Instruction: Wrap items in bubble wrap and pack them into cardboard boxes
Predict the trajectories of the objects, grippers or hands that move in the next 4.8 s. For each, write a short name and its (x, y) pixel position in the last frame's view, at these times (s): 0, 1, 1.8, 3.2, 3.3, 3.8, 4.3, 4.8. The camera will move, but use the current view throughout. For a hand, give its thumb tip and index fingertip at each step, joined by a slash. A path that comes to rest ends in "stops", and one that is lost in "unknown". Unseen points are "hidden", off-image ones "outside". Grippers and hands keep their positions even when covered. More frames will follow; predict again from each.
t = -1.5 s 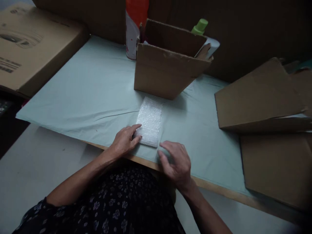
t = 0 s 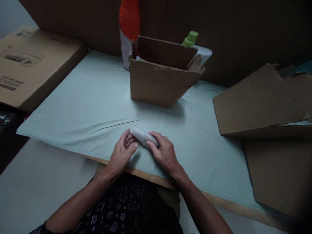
open cardboard box with red-and-white pouch: (162, 73) (165, 73) (166, 70) (175, 77) (195, 84) (222, 134) (308, 212) (303, 186)
bubble wrap piece: (144, 137) (238, 62) hidden hidden hidden (185, 137) hidden hidden
left hand: (138, 140)/(134, 129) (151, 77)/(154, 80) (152, 72)/(155, 73) (157, 81)/(150, 74) (161, 93)/(154, 85) (173, 138)/(169, 121) (247, 179)/(236, 151) (229, 201)/(235, 169)
right hand: (147, 141)/(145, 134) (243, 52)/(258, 41) (175, 85)/(173, 83) (189, 96)/(191, 96) (201, 106)/(203, 106) (235, 170)/(235, 160) (232, 227)/(245, 225) (226, 206)/(245, 205)

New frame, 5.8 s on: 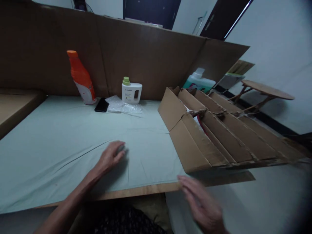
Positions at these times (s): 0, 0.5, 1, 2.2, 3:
bubble wrap piece: hidden hidden (227, 104) (130, 105) (130, 105)
left hand: (123, 152)/(125, 145) (106, 151)/(108, 146) (108, 138)/(109, 135) (126, 127)/(127, 126) (125, 126)/(127, 126)

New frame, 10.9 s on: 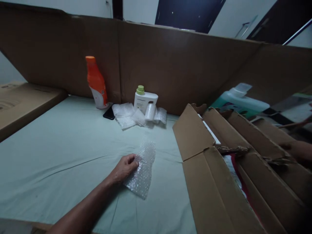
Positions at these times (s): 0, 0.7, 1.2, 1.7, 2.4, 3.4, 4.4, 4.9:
open cardboard box with red-and-white pouch: (224, 192) (224, 192) (224, 192) (224, 192) (223, 220) (112, 165) (112, 129) (110, 124)
long bubble wrap strip: (151, 112) (151, 112) (151, 112) (151, 112) (151, 112) (151, 112) (150, 110) (121, 170)
flat bubble wrap sheet: (142, 170) (141, 172) (116, 102) (117, 101) (113, 95) stops
bubble wrap piece: hidden hidden (138, 105) (129, 106) (129, 106) (129, 106) (129, 106) hidden
left hand: (142, 163)/(141, 163) (140, 163)/(140, 162) (114, 106)/(111, 97) (125, 114)/(125, 109) (123, 164)/(127, 146) (83, 182)/(84, 175) (94, 147)/(93, 145) (92, 144)/(93, 136)

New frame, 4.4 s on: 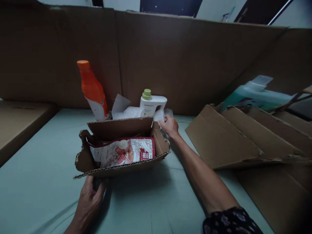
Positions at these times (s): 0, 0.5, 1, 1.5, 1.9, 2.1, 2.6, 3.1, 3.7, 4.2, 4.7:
open cardboard box with red-and-white pouch: (124, 151) (122, 148) (122, 164) stops
long bubble wrap strip: (159, 116) (147, 208) (144, 231) outside outside outside outside outside (176, 230) outside outside
left hand: (104, 177)/(102, 173) (102, 175)/(100, 163) outside/(131, 224) outside/(130, 219) (118, 229)/(119, 208) (131, 227)/(125, 225) (167, 193)/(164, 198) outside outside/(159, 218) outside/(163, 233) outside/(161, 232)
right hand: (159, 120)/(161, 118) outside outside (154, 225)/(151, 202) outside outside outside outside outside outside outside

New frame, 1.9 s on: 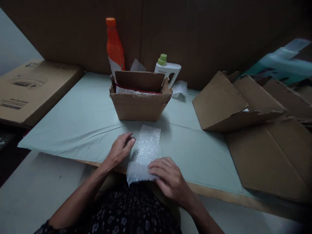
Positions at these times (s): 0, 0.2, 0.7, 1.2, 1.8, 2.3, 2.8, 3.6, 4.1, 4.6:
long bubble wrap strip: (144, 155) (140, 165) (170, 151) (169, 152) (169, 149) (169, 153) (165, 154) (164, 157) (161, 161) (161, 71)
left hand: (133, 139)/(133, 134) (140, 144)/(136, 144) (167, 127)/(164, 129) (161, 166)/(168, 159) (156, 160)/(158, 145) (156, 159)/(160, 150) (155, 158)/(159, 149) (156, 157)/(148, 142) (149, 151)/(150, 129) (122, 107)/(130, 105)
right hand: (157, 173)/(148, 174) (151, 196)/(139, 199) (161, 200)/(151, 200) (170, 189)/(165, 187) (169, 181)/(166, 172) (171, 174)/(170, 166) (172, 171)/(173, 161) (167, 163)/(164, 156) (168, 162)/(163, 159) (162, 82)/(157, 80)

